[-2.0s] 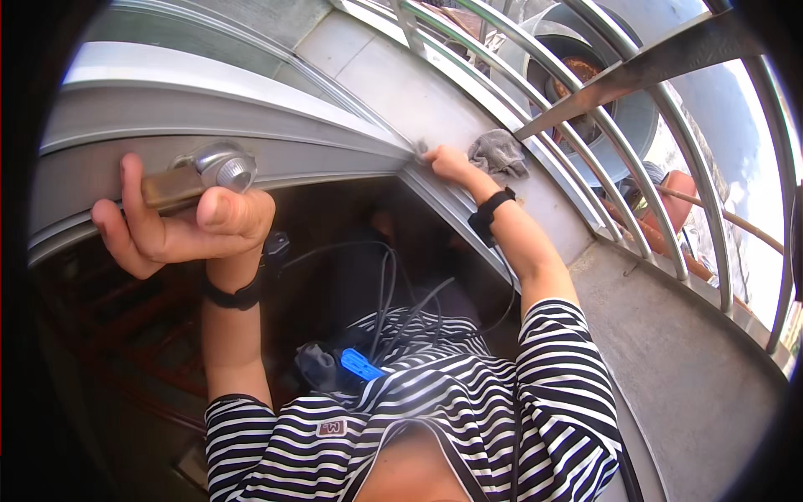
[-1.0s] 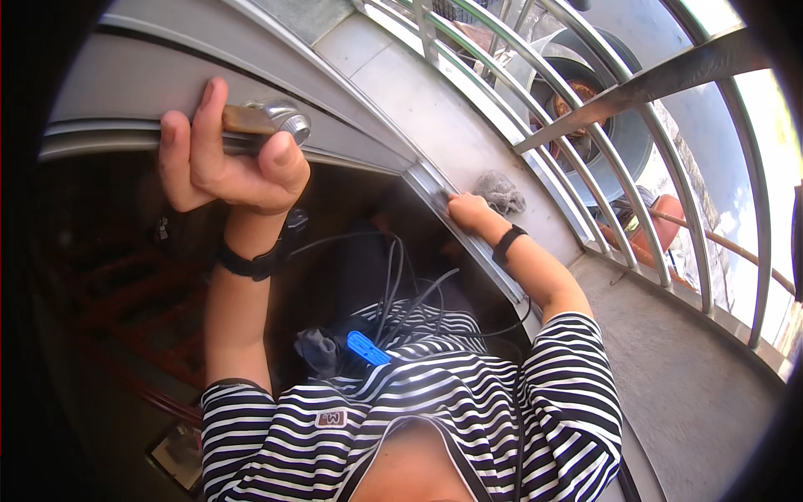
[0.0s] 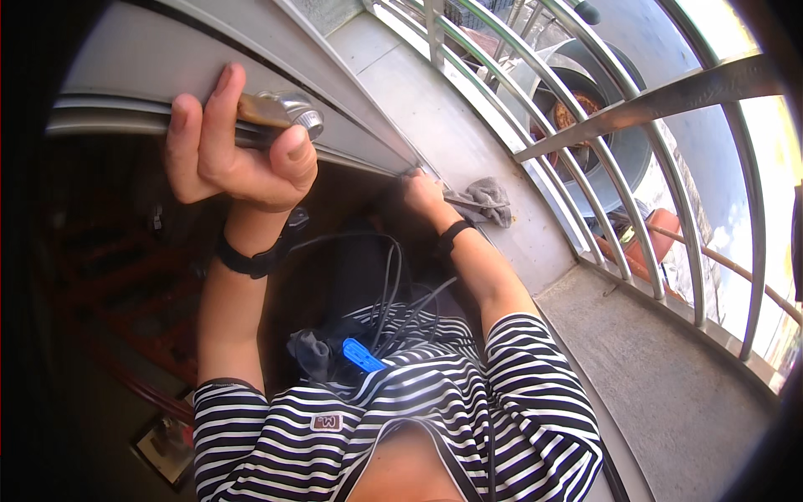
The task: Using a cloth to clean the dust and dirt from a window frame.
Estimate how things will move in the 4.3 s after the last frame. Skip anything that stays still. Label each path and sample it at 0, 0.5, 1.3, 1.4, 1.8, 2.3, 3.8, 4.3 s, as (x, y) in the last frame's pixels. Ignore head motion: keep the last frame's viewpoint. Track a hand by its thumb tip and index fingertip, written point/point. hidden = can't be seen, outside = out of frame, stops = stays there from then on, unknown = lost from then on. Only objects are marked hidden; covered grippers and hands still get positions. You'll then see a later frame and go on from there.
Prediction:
grey cleaning cloth: (487, 201) (488, 202) (503, 189) (497, 184) (381, 83) (494, 187) (419, 108) outside
left hand: (287, 137)/(226, 75) (290, 121)/(232, 68) (281, 171)/(209, 111) (284, 175)/(212, 116) (327, 174)/(243, 140) (259, 182)/(191, 130) (155, 141)/(105, 102) (183, 140)/(127, 72)
right hand: (408, 192)/(405, 187) (439, 225)/(440, 221) (482, 206)/(483, 184) (476, 188)/(475, 176) (402, 121)/(389, 110) (507, 211)/(511, 211) (443, 101)/(422, 62) unknown

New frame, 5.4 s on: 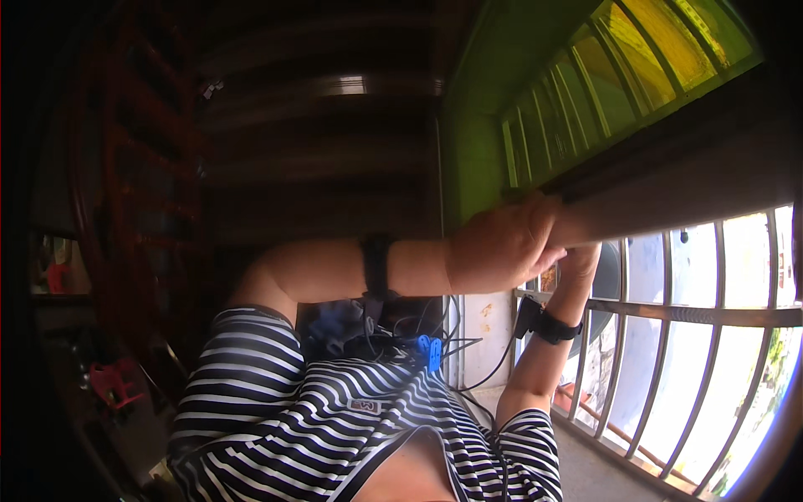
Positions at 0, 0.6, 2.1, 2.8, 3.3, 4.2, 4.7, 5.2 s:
grey cleaning cloth: hidden hidden hidden (512, 365) (495, 384) (482, 349) (484, 351) (462, 367)
sliding mesh screen sash: (640, 144) (622, 281) (604, 254) (604, 254) (604, 254) (604, 254) (604, 254) (650, 237)
green glass sliding window sash with latch: (590, 100) (590, 100) (590, 100) (595, 103) (607, 117) (587, 100) (608, 100) (619, 119)
left hand: (552, 257)/(555, 203) (551, 342)/(567, 295) (439, 95)/(438, 84) (488, 21)/(474, 13) (482, 25)/(475, 24) (486, 0)/(493, 9) outside outside/(494, 6)
right hand: (559, 224)/(562, 210) (558, 248)/(560, 237) (559, 359)/(557, 353) (574, 354)/(572, 349) (524, 403)/(525, 400) (495, 370)/(506, 354) (496, 364)/(505, 348) (471, 385)/(492, 361)

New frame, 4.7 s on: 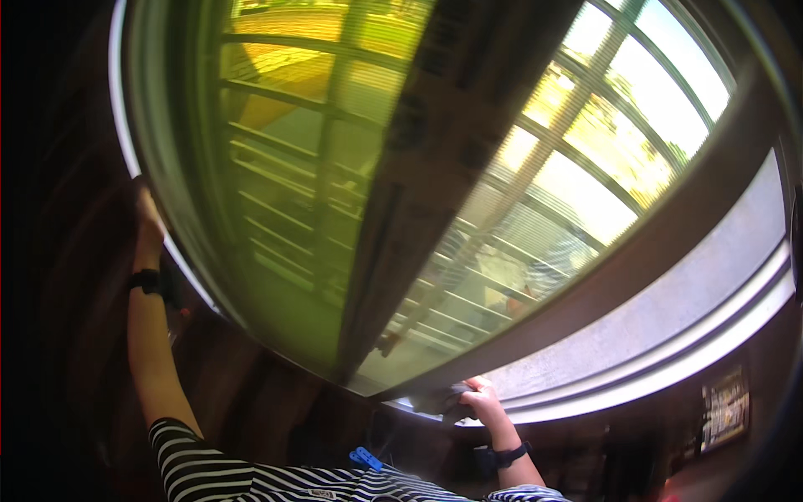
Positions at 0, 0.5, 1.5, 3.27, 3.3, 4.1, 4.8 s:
grey cleaning cloth: (445, 402) (452, 426) (454, 439) (413, 436) (411, 434) (353, 394) (297, 369)
sliding mesh screen sash: (477, 213) (438, 198) (436, 233) (402, 290) (398, 287) (360, 255) (360, 255)
green glass sliding window sash with latch: (295, 163) (316, 168) (353, 200) (399, 291) (396, 288) (404, 208) (404, 208)
left hand: (142, 182)/(158, 174) (149, 186)/(161, 182) (160, 194)/(174, 188) (224, 210)/(245, 204) (226, 203)/(249, 200) (144, 183)/(139, 177) (142, 161)/(140, 167)
right hand: (462, 396)/(451, 382) (472, 423)/(458, 398) (477, 441)/(464, 421) (441, 433)/(421, 419) (440, 432)/(419, 417) (370, 391)/(355, 369) (323, 382)/(309, 352)

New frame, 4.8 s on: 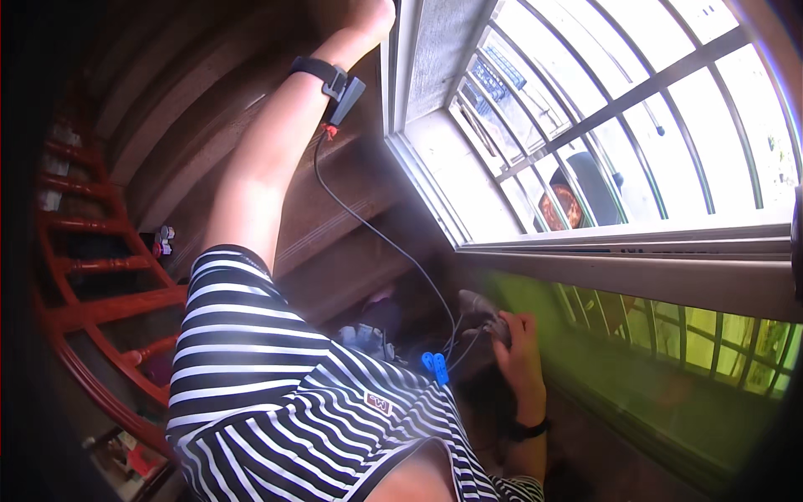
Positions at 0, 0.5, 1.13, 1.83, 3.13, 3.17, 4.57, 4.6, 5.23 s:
grey cleaning cloth: (483, 319) (483, 311) (485, 300) (455, 216) (607, 24) (607, 24) (631, 53) (629, 53) outside
left hand: outside/(366, 2) (372, 12)/outside (371, 4)/(360, 8) outside outside outside outside outside outside
right hand: (498, 341)/(506, 315) (509, 325)/(519, 306) (502, 311)/(509, 292) (473, 232)/(482, 203) (594, 11)/(614, 11) (594, 11)/(614, 10) (621, 63)/(635, 42) (623, 66)/(638, 44) outside

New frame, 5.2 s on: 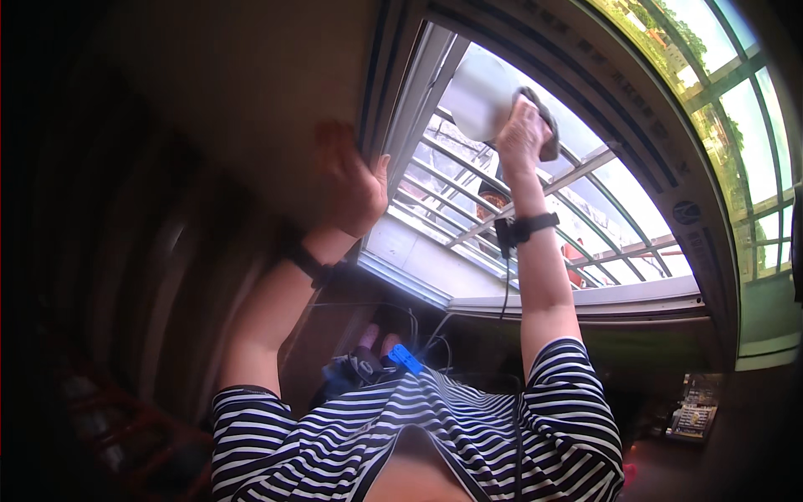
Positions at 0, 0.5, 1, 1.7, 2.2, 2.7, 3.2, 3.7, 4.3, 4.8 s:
grey cleaning cloth: (533, 123) (507, 142) (544, 108) (495, 99) (588, 118) (598, 117) (607, 117) (536, 106) (596, 150) (553, 125)
left hand: (385, 158)/(344, 128) (387, 159)/(352, 125) (394, 158)/(355, 125) (383, 162)/(348, 128) (373, 155)/(364, 122) (371, 153)/(369, 124) (385, 154)/(346, 123) (389, 163)/(349, 131) (388, 155)/(348, 123) (384, 162)/(340, 129)
right hand: (501, 117)/(518, 100) (519, 125)/(523, 104) (608, 117)/(594, 101) (526, 82)/(519, 58) (637, 78)/(660, 86) outside (638, 87)/(655, 87) (524, 70)/(543, 44) (614, 110)/(629, 120) (578, 91)/(605, 83)

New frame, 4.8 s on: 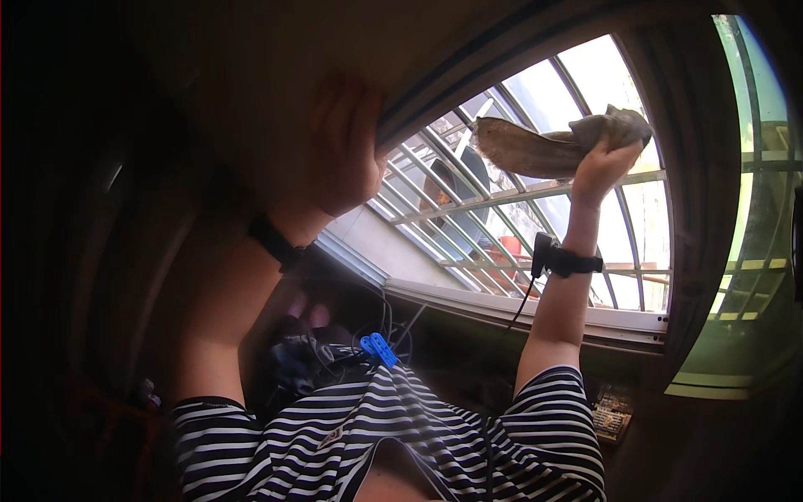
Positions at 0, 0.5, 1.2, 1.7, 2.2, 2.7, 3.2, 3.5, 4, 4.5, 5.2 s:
grey cleaning cloth: (565, 144) (510, 72) (523, 141) (504, 145) (457, 117) (442, 107) (503, 187) (536, 211) (544, 194) (534, 189) (593, 213)
left hand: (397, 136)/(368, 85) (412, 143)/(387, 90) (399, 136)/(373, 91) (403, 143)/(377, 96) (404, 139)/(376, 94) (404, 147)/(377, 104) (399, 136)/(372, 91) (394, 134)/(363, 83) (390, 129)/(358, 83) (396, 132)/(370, 83) (395, 132)/(364, 87)
right hand: (601, 124)/(627, 126) (540, 42)/(556, 23) (533, 145)/(545, 132) (485, 129)/(498, 127) (455, 113)/(463, 111) (438, 90)/(453, 90) (525, 195)/(527, 193) (556, 218)/(561, 214) (584, 197)/(589, 199) (568, 167)/(575, 168) (635, 196)/(638, 190)

